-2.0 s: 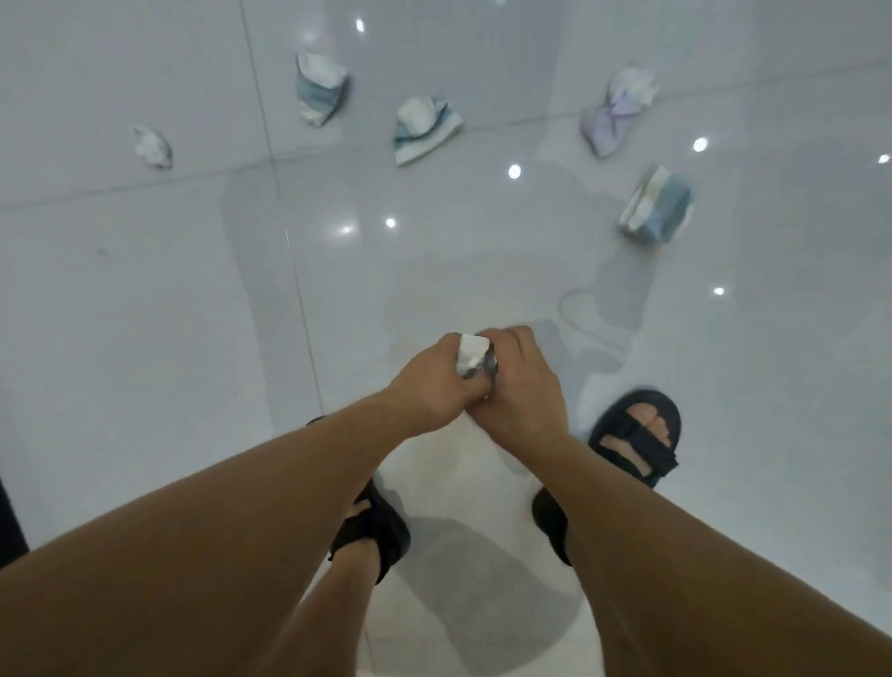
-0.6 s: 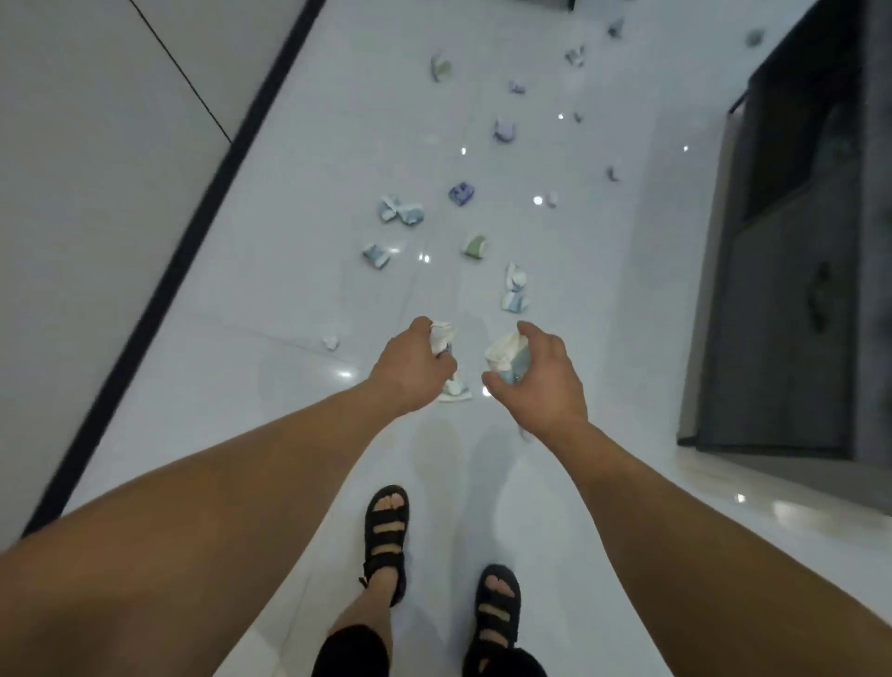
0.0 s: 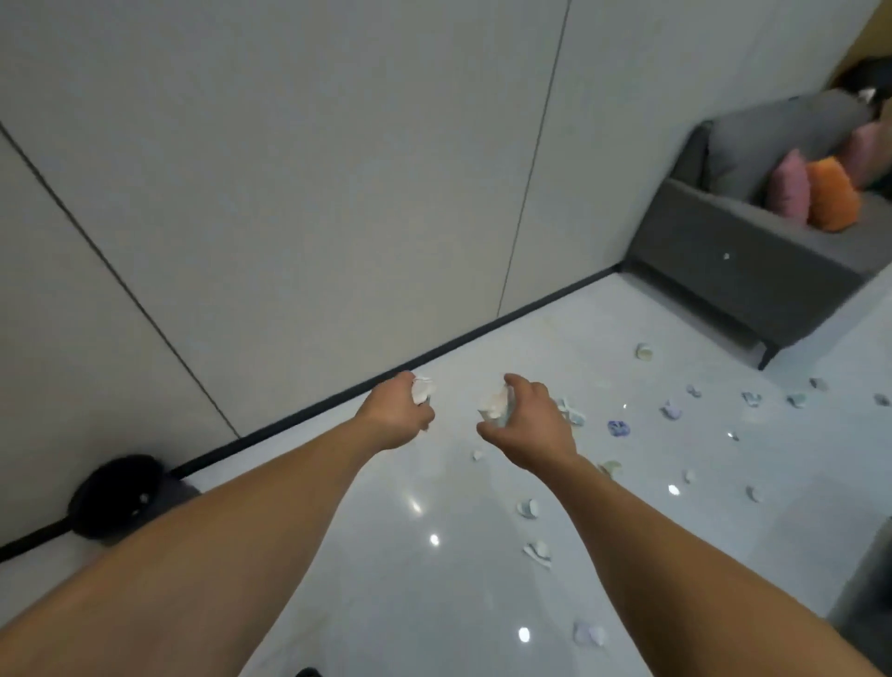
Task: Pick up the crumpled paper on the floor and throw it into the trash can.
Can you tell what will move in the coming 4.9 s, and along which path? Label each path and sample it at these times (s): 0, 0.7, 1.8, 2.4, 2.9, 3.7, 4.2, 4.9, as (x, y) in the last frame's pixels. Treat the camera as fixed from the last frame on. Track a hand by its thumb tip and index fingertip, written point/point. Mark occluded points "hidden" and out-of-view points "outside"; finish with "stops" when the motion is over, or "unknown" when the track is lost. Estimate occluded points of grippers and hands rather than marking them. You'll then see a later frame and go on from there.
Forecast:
crumpled white paper cup: (421, 389) outside outside hidden hidden hidden hidden hidden
crushed blue and white paper cup: (496, 406) outside (12, 386) (121, 480) hidden hidden hidden hidden
left hand: (425, 408)/(421, 396) outside outside (95, 476)/(101, 462) (114, 417)/(125, 399) (139, 409)/(195, 372) (351, 574)/(406, 515) (674, 513)/(686, 480)
right hand: (478, 423)/(506, 374) outside outside/(24, 362) (96, 493)/(137, 464) (109, 444)/(155, 417) (147, 475)/(218, 460) (364, 672)/(460, 675) (689, 586)/(764, 583)

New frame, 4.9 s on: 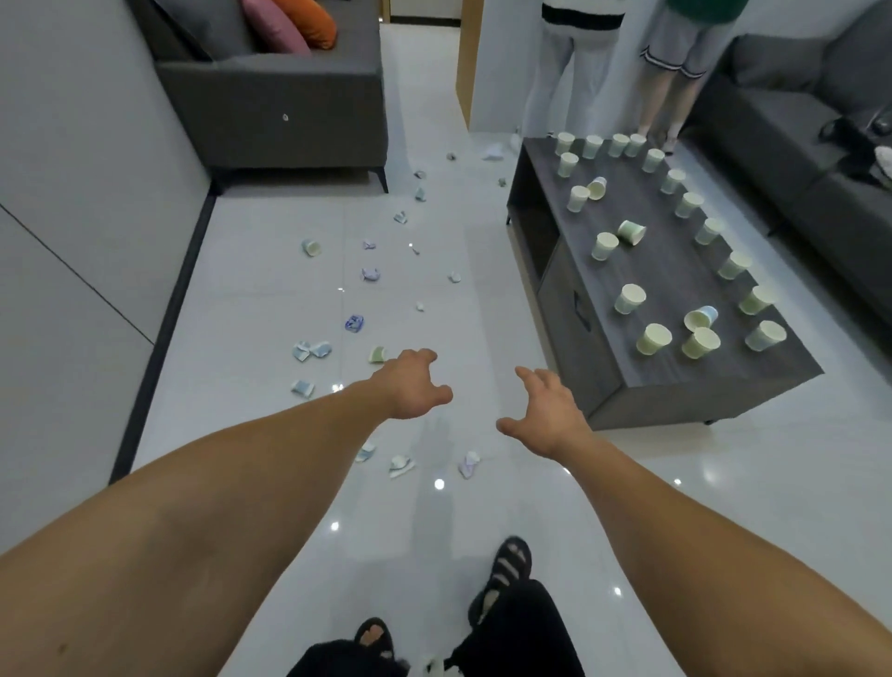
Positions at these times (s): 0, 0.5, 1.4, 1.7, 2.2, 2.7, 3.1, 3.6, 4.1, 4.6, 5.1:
crumpled lilac paper: (468, 463) (468, 463) (445, 458) (408, 447) (365, 490) (337, 462) (260, 441) outside hidden hidden hidden
flattened blue and white paper cup: (401, 465) (401, 465) (401, 465) (397, 469) (391, 476) (369, 452) (313, 411) (214, 521) outside hidden hidden
left hand: (449, 390)/(431, 352) (472, 380)/(453, 373) (447, 452)/(437, 455) (414, 442)/(409, 439) (370, 487)/(365, 486) (341, 460)/(338, 463) (273, 440)/(264, 442) outside unknown
right hand: (497, 420)/(520, 365) (494, 399)/(493, 373) (444, 461)/(442, 451) (409, 458)/(406, 430) (399, 471)/(389, 465) (369, 454)/(369, 442) (318, 414)/(309, 400) (216, 528)/(190, 505) outside unknown

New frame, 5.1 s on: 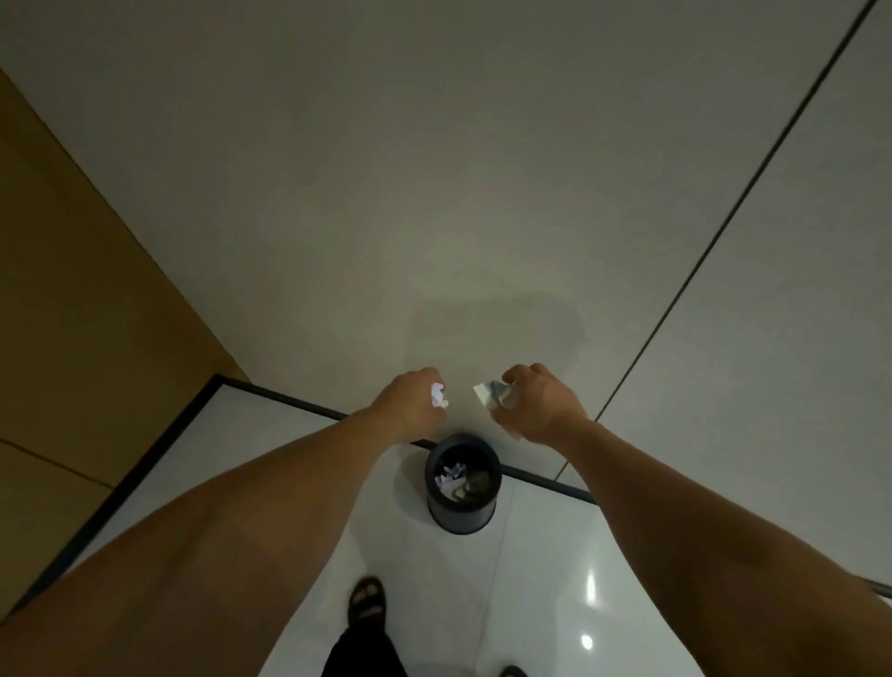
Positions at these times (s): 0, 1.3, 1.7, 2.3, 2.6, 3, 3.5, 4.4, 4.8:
left hand: (440, 411)/(437, 391) (470, 450)/(476, 424) (529, 427)/(546, 396) (722, 581)/(777, 537) outside outside outside outside outside
right hand: (489, 403)/(505, 373) (476, 468)/(505, 460) (528, 440)/(570, 434) outside outside outside unknown

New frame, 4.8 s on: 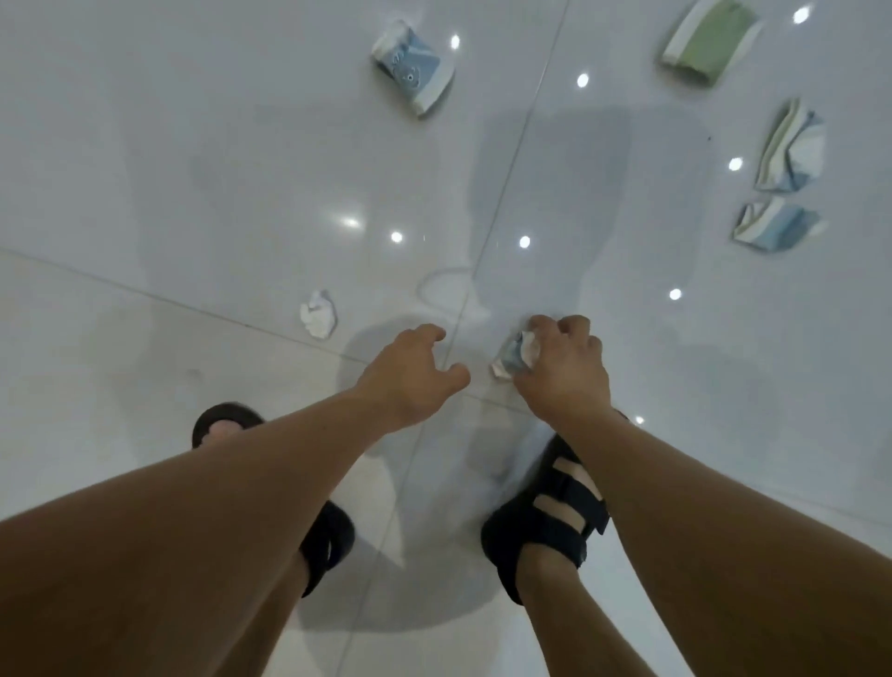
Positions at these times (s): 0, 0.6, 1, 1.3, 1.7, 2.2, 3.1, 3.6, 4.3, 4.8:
crumpled blue and white paper cup: (517, 355) (271, 321) (197, 341) (73, 320) hidden hidden hidden hidden outside hidden
small white paper wad: (318, 314) (290, 316) (265, 318) (241, 320) hidden hidden hidden hidden outside hidden
left hand: (466, 367)/(438, 328) (292, 324)/(286, 309) (205, 341)/(197, 326) (83, 320)/(78, 290) unknown
right hand: (521, 368)/(533, 324) (315, 366)/(321, 283) (323, 336)/(308, 320) (227, 331)/(224, 297) unknown

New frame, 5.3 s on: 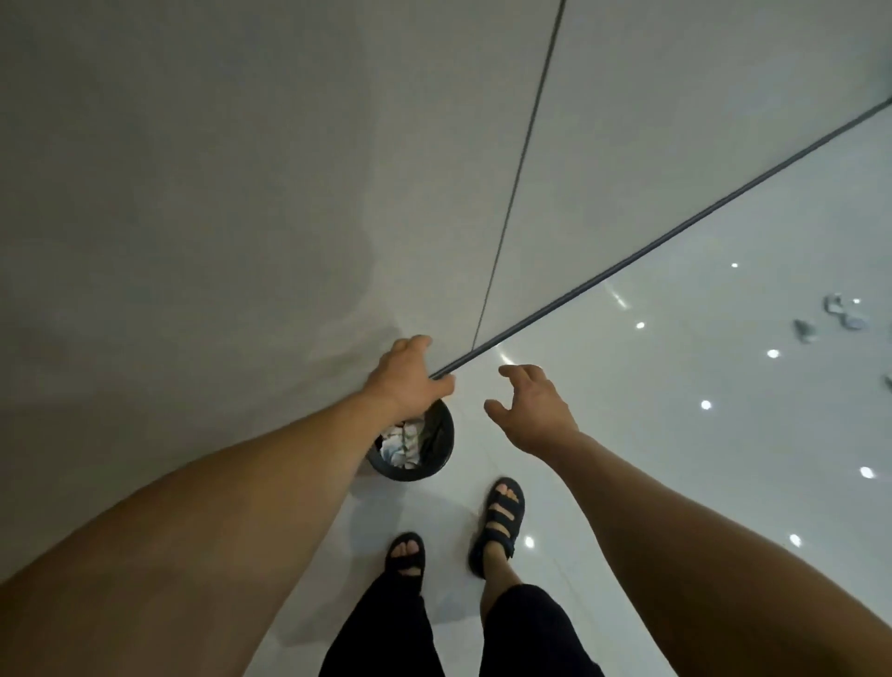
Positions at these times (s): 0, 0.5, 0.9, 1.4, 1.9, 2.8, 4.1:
left hand: (454, 378)/(426, 337) (746, 417)/(712, 317) outside outside outside outside outside
right hand: (486, 398)/(502, 364) (838, 455)/outside outside outside outside outside outside

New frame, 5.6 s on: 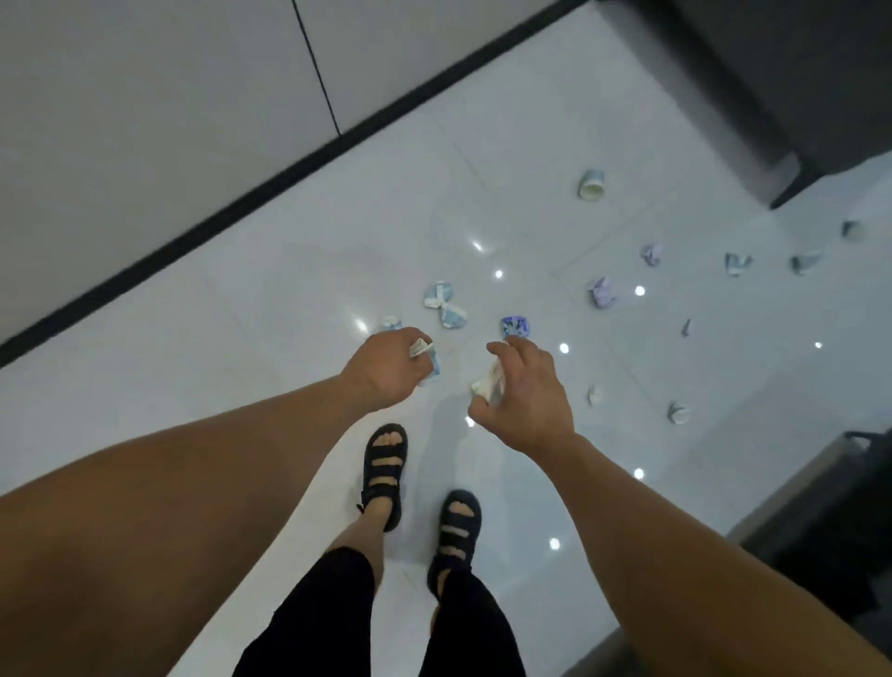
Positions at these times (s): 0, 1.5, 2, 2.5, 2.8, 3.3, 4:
squashed blue and white paper cup: (425, 357) hidden hidden hidden outside outside hidden
folded white and blue paper cup: (489, 382) hidden hidden hidden outside outside hidden

